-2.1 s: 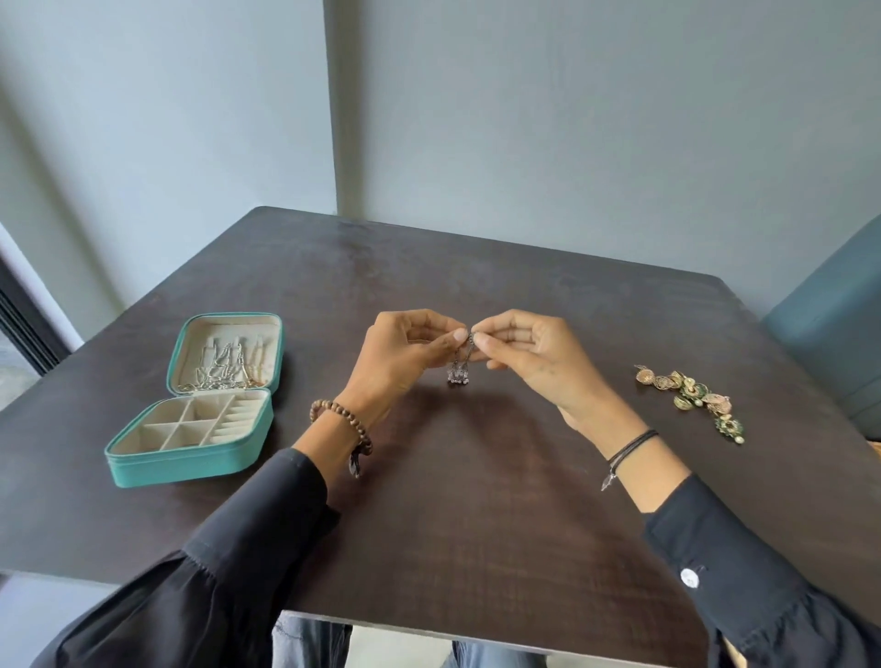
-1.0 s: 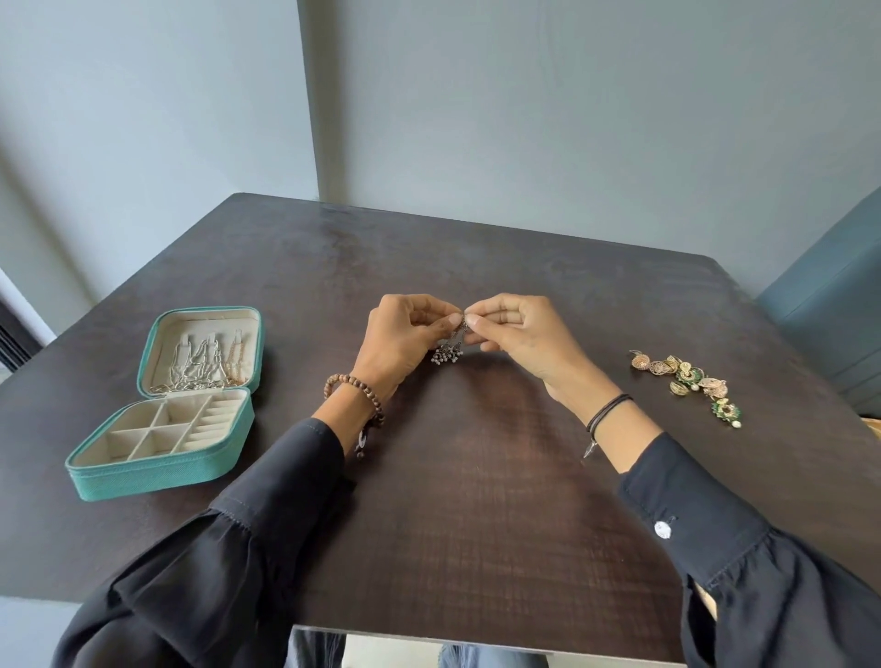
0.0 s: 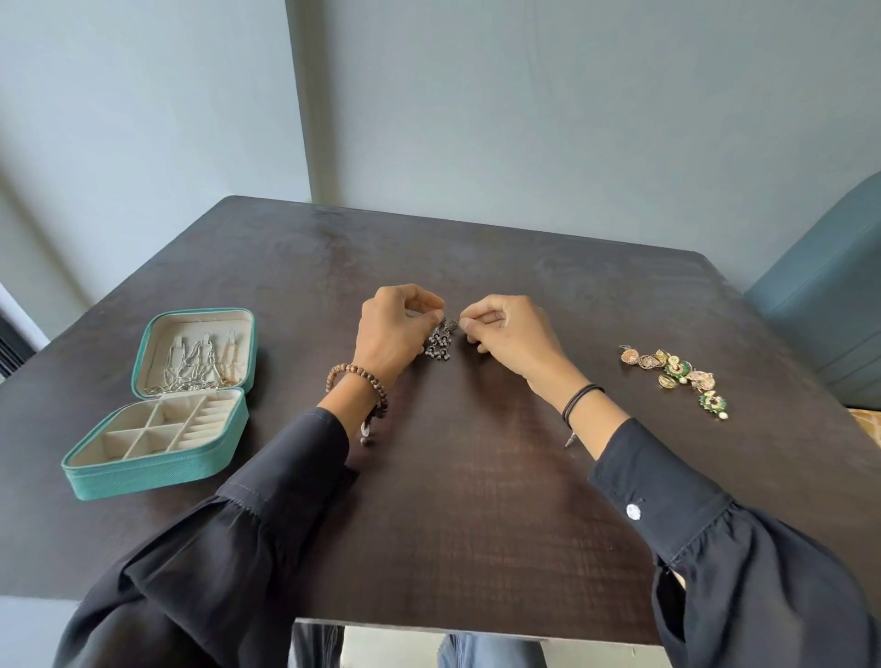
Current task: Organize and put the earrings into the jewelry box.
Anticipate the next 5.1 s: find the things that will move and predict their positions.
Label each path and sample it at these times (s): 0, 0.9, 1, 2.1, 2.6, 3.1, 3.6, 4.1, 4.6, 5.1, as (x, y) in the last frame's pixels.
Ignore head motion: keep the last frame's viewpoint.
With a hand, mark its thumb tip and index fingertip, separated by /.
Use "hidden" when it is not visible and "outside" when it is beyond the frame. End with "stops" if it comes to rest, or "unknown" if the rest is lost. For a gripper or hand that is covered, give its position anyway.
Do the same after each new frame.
gold ring: (668, 381) hidden hidden (594, 381) (500, 372) (325, 375) (226, 394) (221, 405) (221, 413) (225, 413)
left hand: (437, 311)/(440, 307) (607, 378)/(615, 373) (624, 384)/(635, 379) (591, 380)/(594, 371) (496, 380)/(489, 366) (240, 391)/(253, 376) (149, 447)/(143, 415) (137, 481)/(141, 426) stops
right hand: (467, 322)/(462, 322) (636, 387)/(640, 375) (657, 394)/(666, 378) (616, 386)/(607, 379) (506, 391)/(506, 375) (326, 392)/(329, 379) (229, 404)/(228, 392) (213, 421)/(213, 407) (211, 423)/(202, 409) (209, 423)/(202, 407)

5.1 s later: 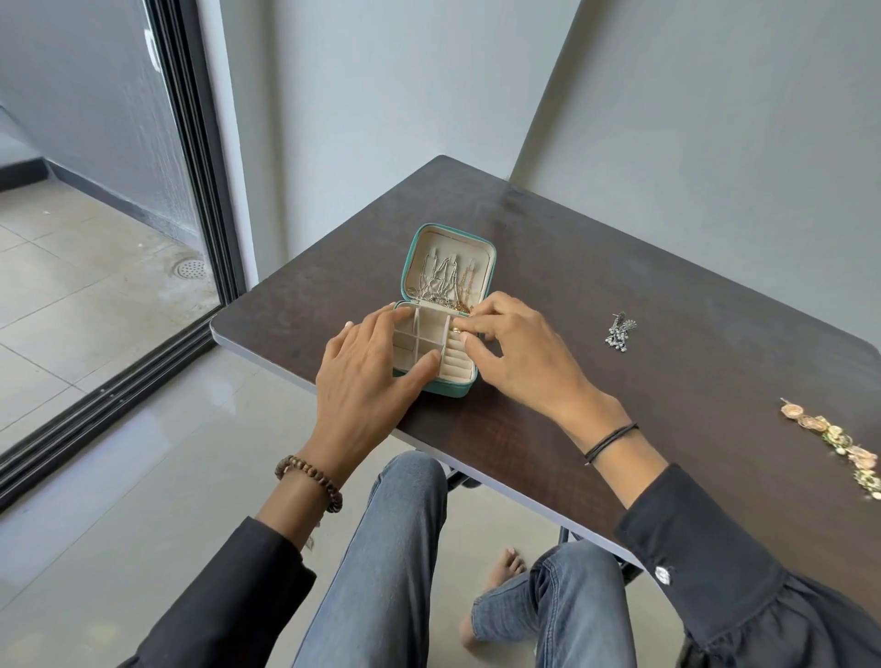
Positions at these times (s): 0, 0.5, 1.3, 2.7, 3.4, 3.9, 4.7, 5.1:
teal jewelry box: (443, 310) (444, 310) (456, 314) (719, 384) (755, 419) (751, 415) stops
gold ring: (456, 328) (756, 434) stops
green and gold earring: (837, 438) (837, 438) (837, 438) (837, 438) (837, 438) (837, 438) (842, 436) (869, 465)
green and gold earring: (869, 481) (869, 481) (869, 481) (869, 481) (880, 488) outside (868, 504) (868, 504)
pink bell earring: (862, 457) (862, 457) (862, 457) (862, 457) (873, 467) (856, 470) (846, 480) (846, 480)
left hand: (433, 348)/(412, 314) (456, 357)/(419, 313) (477, 389)/(426, 323) (733, 484)/(668, 367) (763, 506)/(704, 395) (749, 499)/(707, 391) stops
right hand: (466, 329)/(454, 316) (468, 345)/(471, 316) (639, 392)/(634, 385) (768, 447)/(759, 440) (861, 471)/(865, 456) (861, 483)/(871, 444) (842, 435)/(827, 411) (871, 451)/(857, 424)

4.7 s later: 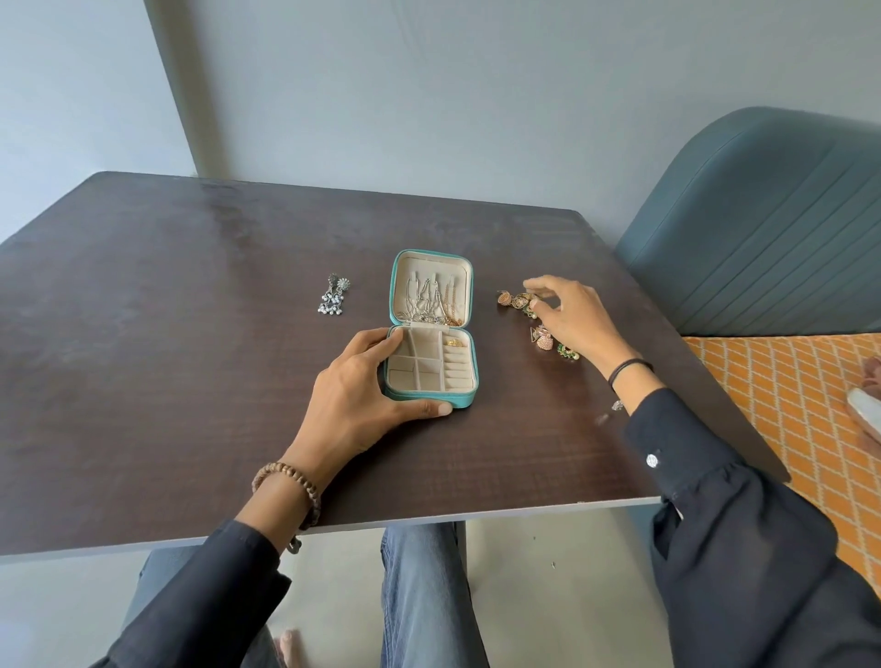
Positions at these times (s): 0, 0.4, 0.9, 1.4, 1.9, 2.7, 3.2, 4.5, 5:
gold ring: hidden hidden hidden (535, 290) (461, 336) (447, 349) (449, 351) stops
green and gold earring: (531, 306) (551, 322) stops
right hand: (538, 303)/(526, 287) (561, 305)/(547, 288) (548, 303)/(538, 309) (541, 291)/(536, 294) (471, 347)/(463, 333) (454, 351)/(447, 348) (465, 357)/(451, 351) (539, 289)/(529, 290) (543, 339)/(550, 344)

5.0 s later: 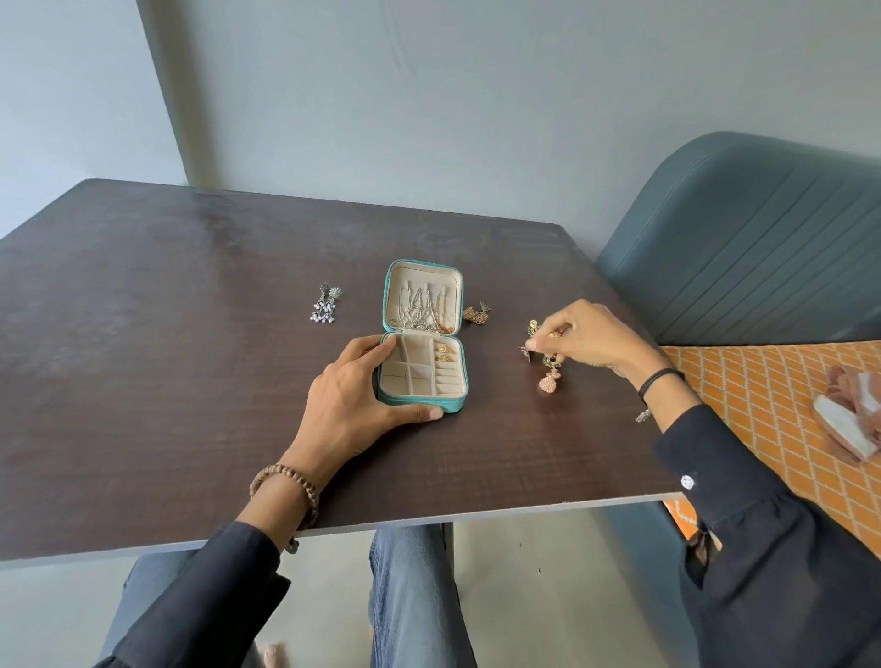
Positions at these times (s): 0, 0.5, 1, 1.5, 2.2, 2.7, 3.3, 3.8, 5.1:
gold ring: (531, 344) (544, 319) (526, 334) (464, 351) (441, 368) stops
right hand: (529, 346)/(535, 352) (551, 320)/(539, 318) (532, 338)/(523, 335) (468, 357)/(465, 350) (448, 372)/(445, 370) (452, 383)/(446, 382) (446, 367)/(440, 374) (452, 373)/(437, 363) (530, 381)/(561, 363)

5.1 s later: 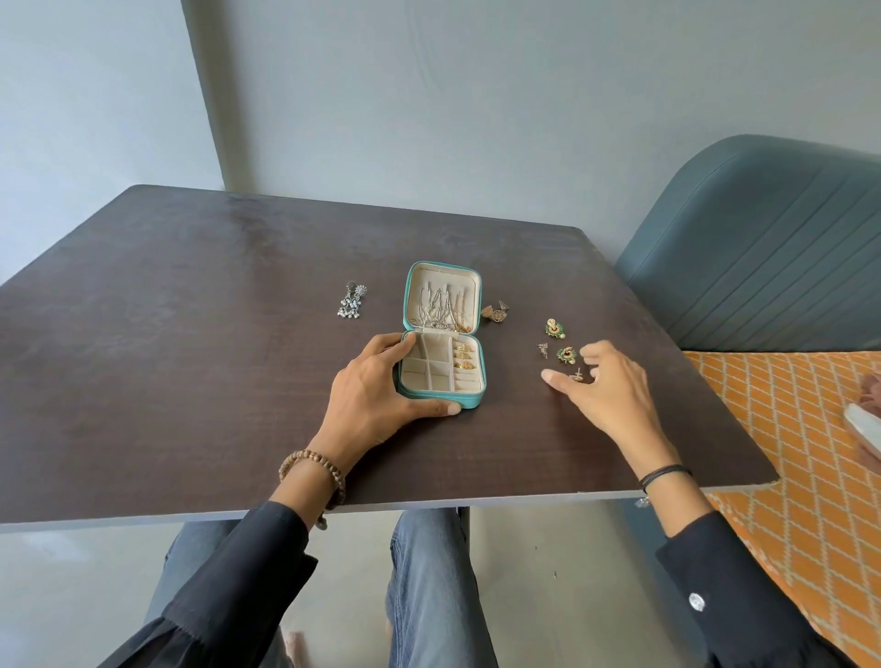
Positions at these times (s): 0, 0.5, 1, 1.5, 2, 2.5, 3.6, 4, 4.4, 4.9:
gold ring: hidden hidden hidden hidden hidden (557, 324) (461, 357) (459, 359) (464, 355) (462, 368)
right hand: (547, 377)/(579, 360) (587, 347)/(573, 344) (557, 323)/(561, 318) (565, 337)/(559, 326) (562, 349)/(558, 327) (557, 321)/(554, 320) (464, 363)/(462, 355) (464, 361)/(458, 352) (468, 361)/(461, 348) (463, 373)/(454, 358)

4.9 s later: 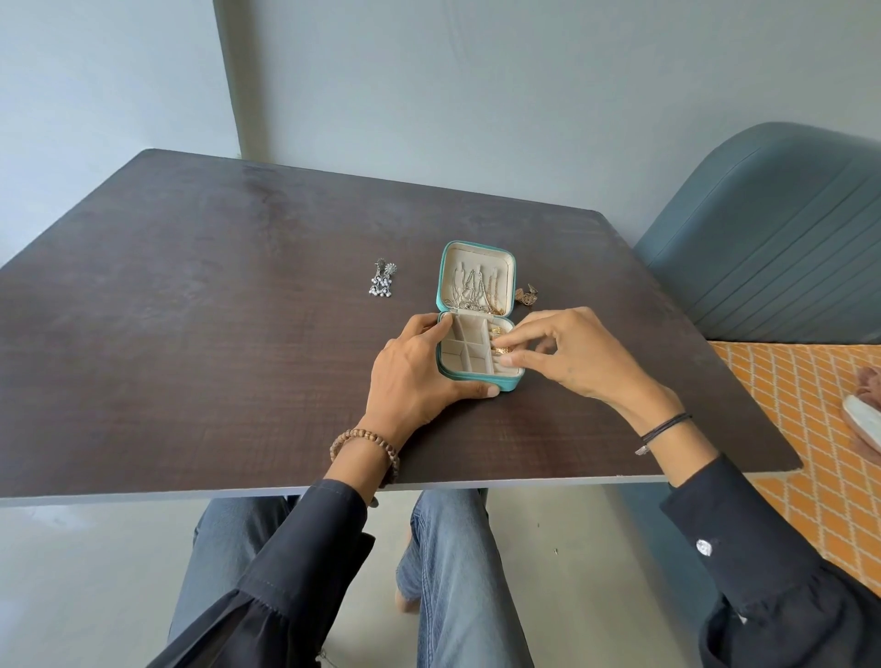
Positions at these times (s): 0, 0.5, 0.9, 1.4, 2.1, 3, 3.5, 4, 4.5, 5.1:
teal jewelry box: (478, 315) (478, 315) (478, 315) (477, 317) (330, 321) (241, 321) (246, 315) stops
gold ring: (500, 351) (504, 352) (501, 354) (277, 346) stops
peach and gold earring: (526, 296) (526, 296) (526, 296) (526, 296) (526, 296) (526, 296) (526, 296) (526, 296) (522, 295) (495, 286)
left hand: (499, 385)/(450, 309) (498, 385)/(449, 309) (500, 385)/(451, 310) (498, 384)/(449, 307) (359, 405)/(297, 318) (278, 405)/(208, 324) (344, 367)/(290, 289) (479, 348)/(454, 282) (500, 311)/(491, 276) (484, 275)/(492, 272)
right hand: (503, 356)/(493, 341) (512, 356)/(501, 344) (517, 359)/(501, 348) (518, 352)/(514, 337) (381, 355)/(377, 355) (292, 351)/(299, 338) (341, 330)/(343, 335) (476, 313)/(471, 318) (530, 297)/(531, 293) (511, 281)/(508, 271)

